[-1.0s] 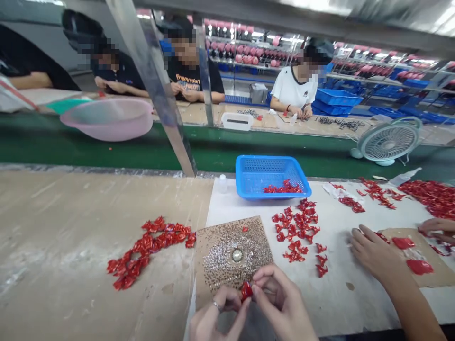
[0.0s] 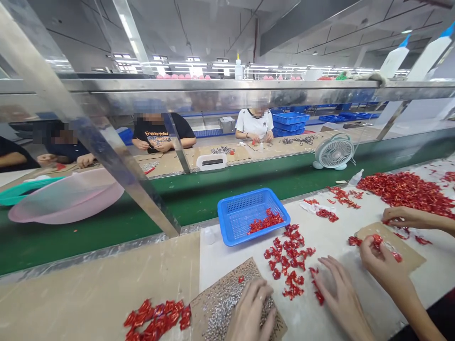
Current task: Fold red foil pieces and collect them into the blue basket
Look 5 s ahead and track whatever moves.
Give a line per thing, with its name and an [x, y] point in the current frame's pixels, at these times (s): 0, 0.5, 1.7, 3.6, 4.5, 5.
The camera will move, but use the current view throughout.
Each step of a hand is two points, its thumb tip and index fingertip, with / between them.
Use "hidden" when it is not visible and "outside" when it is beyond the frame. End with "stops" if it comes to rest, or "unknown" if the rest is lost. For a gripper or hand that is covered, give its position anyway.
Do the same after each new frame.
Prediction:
bunch of shiny red assembled pieces: [289, 252] [293, 248] [296, 238] [308, 241] stops
right hand: [318, 274]/[317, 262] [310, 271]/[308, 253] [307, 259]/[300, 255] [296, 278]/[294, 278] [286, 288]/[290, 284] [286, 276]/[289, 277]

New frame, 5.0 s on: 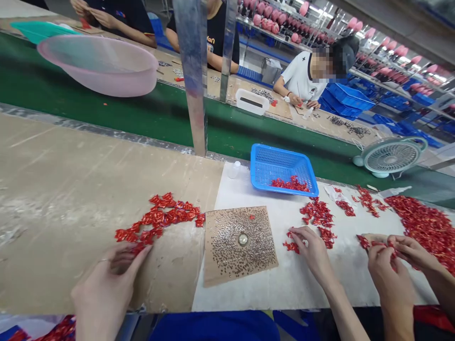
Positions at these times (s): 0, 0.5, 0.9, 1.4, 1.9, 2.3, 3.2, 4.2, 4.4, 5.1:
shiny red piece: hidden hidden [172, 249] [186, 256] [189, 255] [192, 257] [188, 270] [189, 263] [189, 261] [230, 251]
small shiny red part: hidden hidden hidden hidden hidden [286, 239] [259, 242] [251, 240] stops
right hand: [292, 231]/[288, 233] [297, 228]/[290, 230] [298, 232]/[291, 232] [292, 251]/[287, 248] [287, 239]/[283, 237] [286, 241]/[283, 240] [259, 242]/[259, 239] [251, 239]/[250, 235] [251, 242]/[250, 238] [252, 242]/[255, 238]

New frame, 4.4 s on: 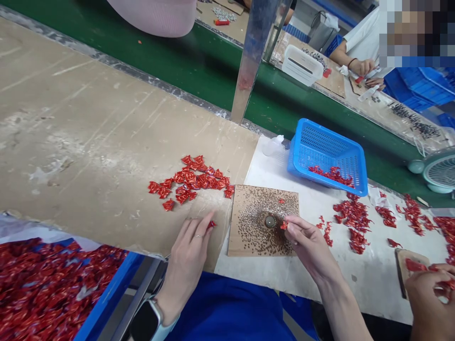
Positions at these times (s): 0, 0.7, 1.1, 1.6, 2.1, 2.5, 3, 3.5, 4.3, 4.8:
small translucent glue bottle: [274, 145] [274, 145] [274, 145] [274, 145] [274, 145] [274, 145] [267, 142] [263, 209] [265, 212] [267, 212]
shiny red piece: [211, 224] [252, 226] [262, 229] [262, 231] [271, 231] [324, 207] stops
small shiny red part: [284, 226] [282, 225] [272, 229] [268, 231] [279, 230] hidden hidden hidden hidden hidden
left hand: [208, 228]/[217, 212] [252, 229]/[259, 221] [259, 233]/[258, 233] [260, 233]/[260, 236] [274, 234]/[275, 234] [266, 209]/[268, 209] [278, 146]/[274, 135] [258, 211]/[268, 203] [250, 208]/[270, 208] [253, 208]/[271, 208]
right hand: [288, 225]/[280, 219] [287, 225]/[286, 221] [277, 229]/[279, 224] [273, 230]/[274, 227] [287, 229]/[286, 226] [340, 204]/[334, 208] [364, 252]/[355, 245] [357, 249]/[352, 243] stops

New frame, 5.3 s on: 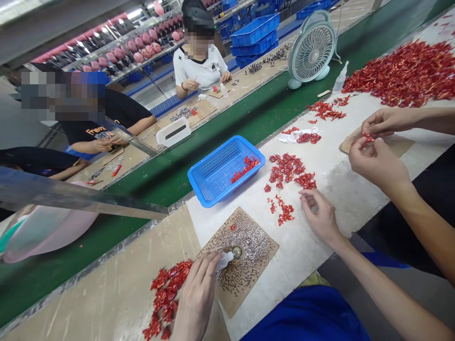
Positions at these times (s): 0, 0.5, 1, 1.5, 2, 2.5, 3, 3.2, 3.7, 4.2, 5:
small translucent glue bottle: [223, 260] [216, 265] [209, 271] [194, 239] [193, 204] [193, 211] stops
small shiny red part: hidden hidden hidden hidden hidden hidden hidden hidden [273, 215] [276, 231] [250, 249]
left hand: [209, 272]/[221, 254] [215, 269]/[218, 256] [214, 268]/[216, 263] [198, 235]/[202, 231] [198, 201]/[195, 200] [150, 305]/[155, 294] outside [177, 327]/[159, 318] [196, 314]/[171, 311] [194, 339]/[182, 335] [195, 325]/[191, 317]
right hand: [303, 198]/[298, 196] [302, 198]/[298, 196] [302, 198]/[297, 196] [301, 199]/[297, 197] [292, 208]/[287, 209] [275, 223]/[274, 229] [286, 248]/[285, 236] [287, 253]/[289, 240] [274, 224]/[279, 216] [273, 237]/[279, 226] [245, 254]/[253, 241]

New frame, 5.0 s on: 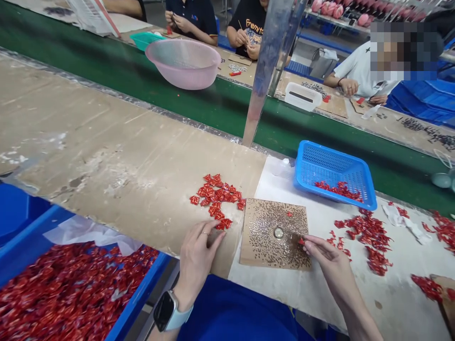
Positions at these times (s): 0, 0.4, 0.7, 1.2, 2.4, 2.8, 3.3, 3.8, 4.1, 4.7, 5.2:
shiny red piece: hidden [221, 218] [220, 216] hidden [259, 246] [258, 241] [255, 233] [264, 236] [266, 235] [268, 239] [269, 240]
small shiny red part: [301, 242] [285, 232] [283, 232] [287, 235] [299, 236] [300, 236] [295, 235] [289, 235] [284, 237] [276, 237] [274, 240]
left hand: [221, 231]/[218, 222] [222, 222]/[222, 216] [219, 222]/[223, 212] [222, 236]/[229, 225] [259, 248]/[259, 239] [260, 235]/[261, 228] [262, 235]/[259, 227] [265, 238]/[270, 227] [263, 238]/[268, 230] [268, 243]/[261, 246] [268, 246]/[263, 256]
right hand: [304, 242]/[301, 238] [283, 229]/[289, 231] [281, 230]/[287, 232] [288, 231]/[296, 234] [303, 232]/[310, 238] [304, 233]/[310, 241] [300, 232]/[306, 239] [295, 234]/[302, 238] [292, 236]/[299, 240] [282, 235]/[289, 239] [279, 236]/[285, 242]

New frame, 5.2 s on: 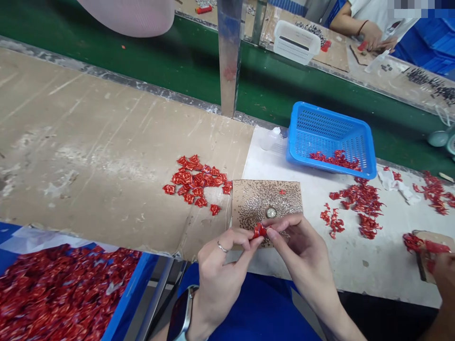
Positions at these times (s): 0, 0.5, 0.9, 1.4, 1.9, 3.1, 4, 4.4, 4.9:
shiny red piece: [259, 230] [322, 196] stops
shiny red piece: [215, 209] [215, 209] [215, 209] [215, 209] [215, 210] [202, 223] [257, 233] [258, 236] [258, 239]
small shiny red part: hidden hidden hidden hidden [297, 209] [286, 222] [273, 236] [265, 237] [264, 238]
left hand: [257, 238]/[251, 252] [233, 222]/[233, 219] [212, 216]/[214, 212] [208, 216]/[210, 212] [215, 214]/[215, 203] [208, 222]/[207, 218] [256, 239]/[258, 229] [257, 240]/[262, 233] [258, 244]/[262, 230]
right hand: [269, 228]/[276, 233] [320, 192]/[329, 196] [332, 204]/[328, 207] [330, 207]/[322, 207] [300, 210]/[293, 208] [289, 220]/[292, 215] [281, 234]/[287, 235] [270, 234]/[275, 234] [270, 237]/[274, 240]

